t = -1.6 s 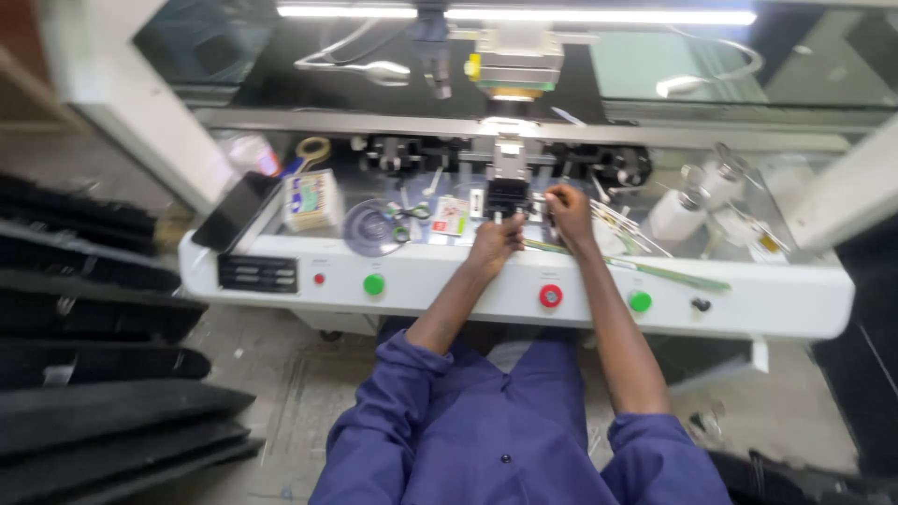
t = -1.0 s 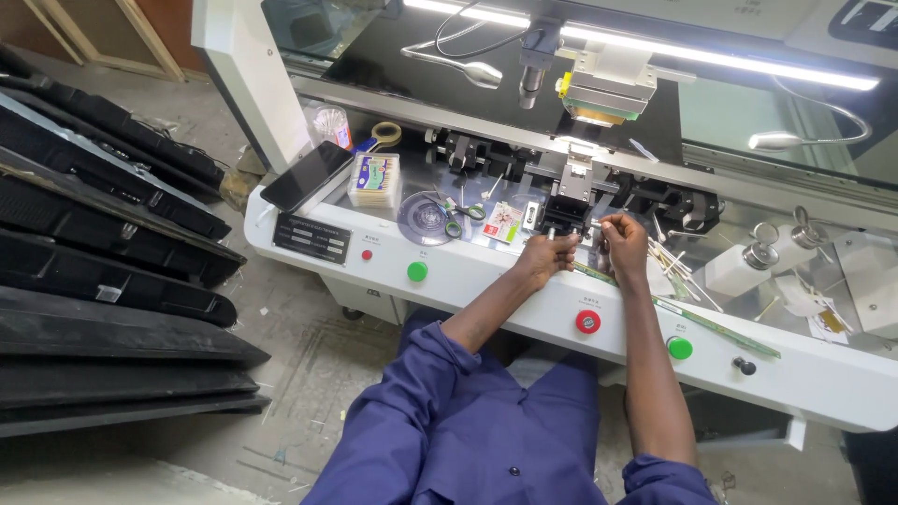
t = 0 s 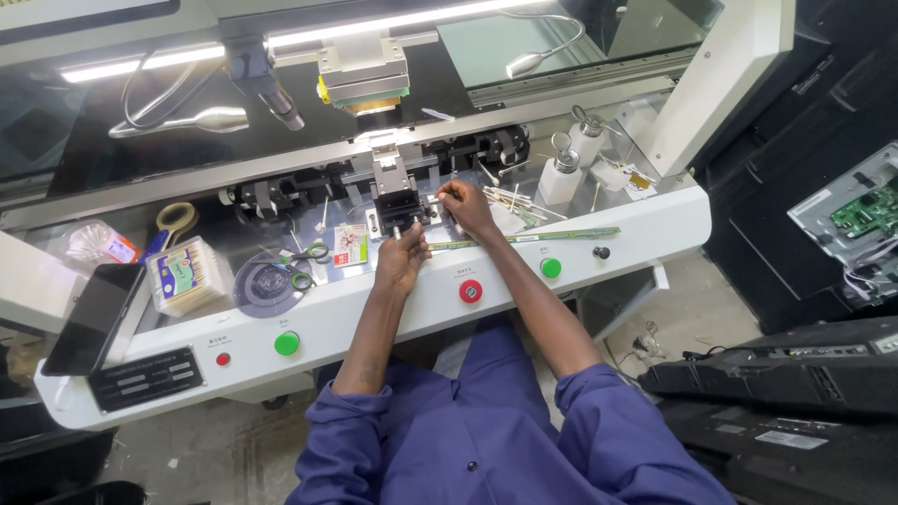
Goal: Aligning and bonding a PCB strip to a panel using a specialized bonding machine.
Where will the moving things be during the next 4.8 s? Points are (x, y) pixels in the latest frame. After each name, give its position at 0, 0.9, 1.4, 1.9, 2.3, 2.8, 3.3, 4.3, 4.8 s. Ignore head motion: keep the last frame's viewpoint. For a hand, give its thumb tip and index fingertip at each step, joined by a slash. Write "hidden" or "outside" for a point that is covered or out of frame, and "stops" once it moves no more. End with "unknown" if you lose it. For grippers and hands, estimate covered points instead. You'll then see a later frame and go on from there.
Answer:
silver side micrometer knob: (434, 199) (432, 200) (437, 199) (439, 197) (441, 198) (441, 195) (442, 197) (448, 206) (455, 190)
silver front micrometer knob: (397, 233) (397, 233) (397, 233) (397, 233) (397, 233) (397, 233) (397, 233) (397, 233) (421, 225)
left hand: (418, 224)/(420, 231) (416, 225)/(419, 231) (415, 225)/(419, 233) (418, 225)/(420, 232) (420, 226)/(423, 232) (420, 225)/(423, 231) (422, 227)/(425, 233) (417, 275)/(425, 264) (446, 375)/(456, 379)
right hand: (438, 196)/(435, 196) (438, 195)/(434, 199) (436, 201)/(433, 202) (433, 202)/(431, 205) (434, 202)/(432, 204) (434, 201)/(431, 204) (438, 201)/(435, 203) (460, 190)/(453, 199) (424, 230)/(420, 242)

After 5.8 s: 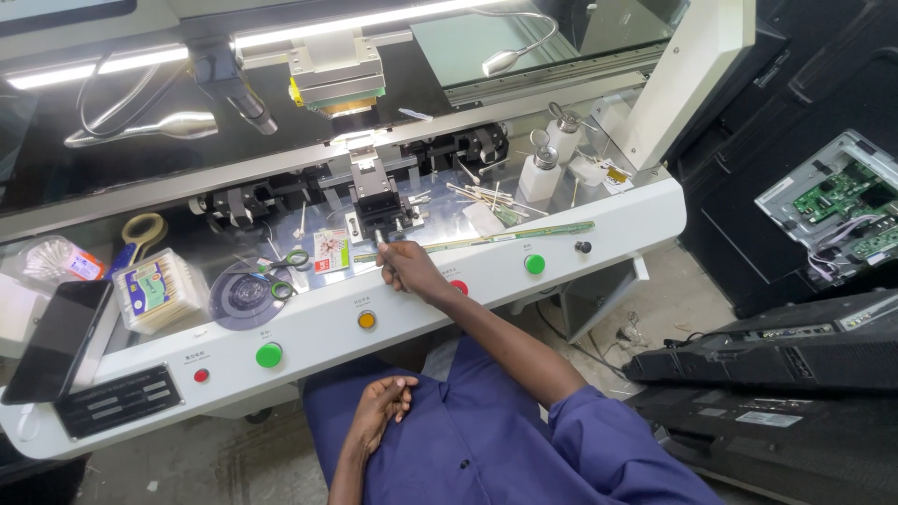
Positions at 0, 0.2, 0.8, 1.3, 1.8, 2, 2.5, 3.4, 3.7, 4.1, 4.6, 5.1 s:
silver front micrometer knob: (380, 243) (379, 243) (377, 249) (367, 255) (368, 255) (365, 256) (364, 257) (377, 251) stops
right hand: (382, 244)/(378, 266) (381, 245)/(379, 266) (381, 250)/(375, 269) (373, 254)/(370, 275) (374, 254)/(371, 275) (373, 254)/(370, 275) (374, 254)/(370, 276) (433, 198)/(432, 204) (423, 192)/(421, 205) stops

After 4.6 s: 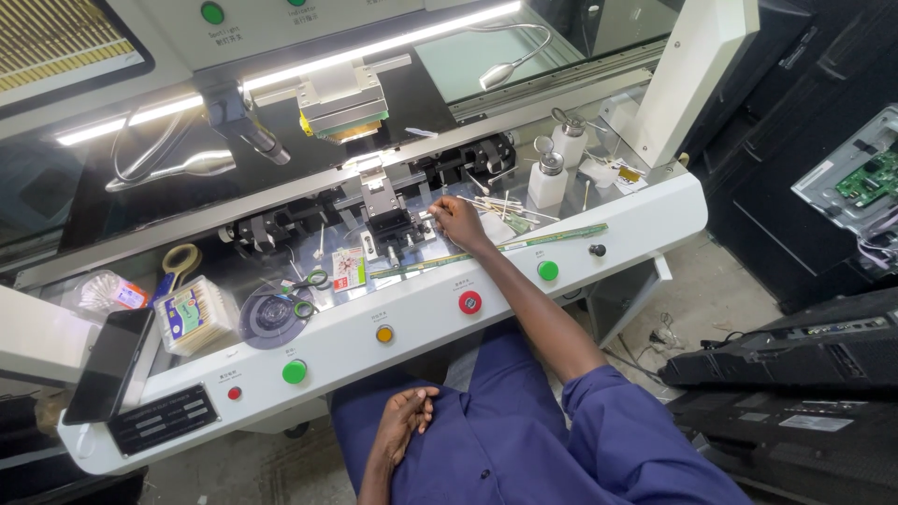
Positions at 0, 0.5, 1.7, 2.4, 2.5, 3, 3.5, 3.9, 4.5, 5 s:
silver side micrometer knob: (425, 213) (422, 216) (416, 237) stops
left hand: (422, 388)/(438, 393) (421, 391)/(436, 395) (422, 404)/(426, 395) (388, 357)/(377, 358) (391, 358)/(380, 360) (394, 364)/(382, 368) stops
right hand: (430, 209)/(429, 215) (428, 209)/(427, 216) (445, 204)/(437, 212) (450, 202)/(441, 211) (447, 200)/(439, 209) (423, 156)/(416, 167) (410, 142)/(406, 151) (405, 141)/(411, 156) (409, 149)/(412, 158) (409, 151)/(411, 159)

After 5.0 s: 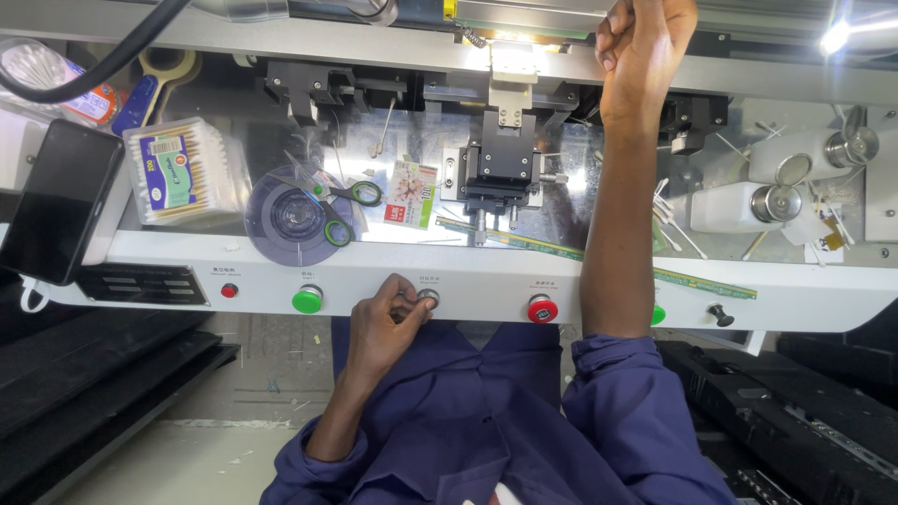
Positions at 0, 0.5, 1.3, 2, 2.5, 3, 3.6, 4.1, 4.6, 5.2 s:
silver side micrometer knob: (556, 178) (556, 178) (556, 178) (556, 178) (556, 178) (556, 178) (556, 178) (556, 178) (600, 85) (598, 78)
left hand: (434, 304)/(413, 302) (433, 303)/(412, 301) (433, 303)/(412, 301) (432, 302)/(414, 304) (431, 300)/(413, 302) (432, 299)/(414, 298) (431, 284)/(414, 282) (412, 268)/(401, 262) (444, 281)/(436, 295) (446, 273)/(437, 287)
right hand: outside/(632, 1) outside outside outside outside outside outside (614, 49)/(593, 52) (606, 51)/(591, 53) (597, 49)/(588, 61)

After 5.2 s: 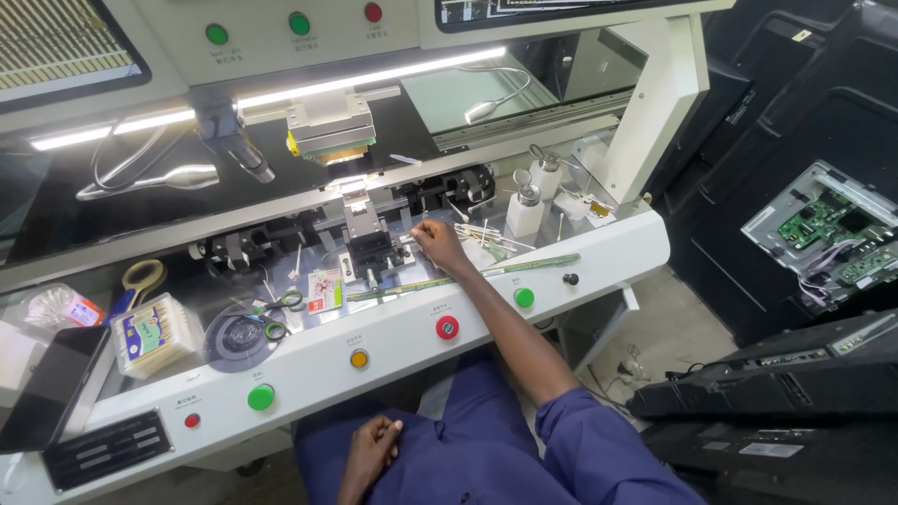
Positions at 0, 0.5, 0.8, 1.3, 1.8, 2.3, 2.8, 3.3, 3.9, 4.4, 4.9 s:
silver side micrometer knob: (407, 238) (406, 239) (400, 240) (381, 261) (379, 265) (379, 264) (378, 263) (380, 263) (397, 250) stops
left hand: (398, 423)/(396, 441) (399, 425)/(396, 443) (397, 426)/(394, 443) (394, 433)/(393, 445) (392, 435)/(391, 447) (391, 434)/(392, 444) (392, 432)/(391, 444) (394, 431)/(393, 442) (405, 432)/(405, 440) (403, 426)/(406, 438) (362, 410)/(361, 409)
right hand: (412, 232)/(412, 239) (410, 236)/(411, 241) (407, 237)/(406, 242) (406, 243)/(403, 249) (405, 244)/(402, 248) (403, 243)/(402, 248) (404, 242)/(402, 246) (406, 241)/(402, 247) (447, 209)/(439, 211) (444, 231)/(437, 237) (505, 298)/(497, 297)

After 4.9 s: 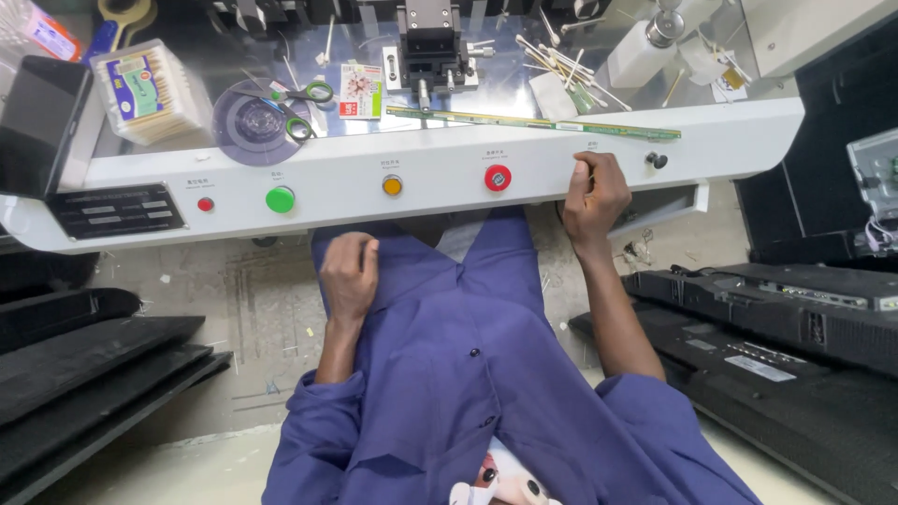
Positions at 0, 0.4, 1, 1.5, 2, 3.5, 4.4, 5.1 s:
left hand: (374, 239)/(373, 238) (328, 241)/(289, 209) (327, 236)/(279, 200) (326, 235)/(276, 198) (323, 234)/(277, 200) (329, 243)/(277, 204) outside (518, 474)/(520, 469)
right hand: (583, 158)/(570, 154) (536, 160)/(567, 110) unknown

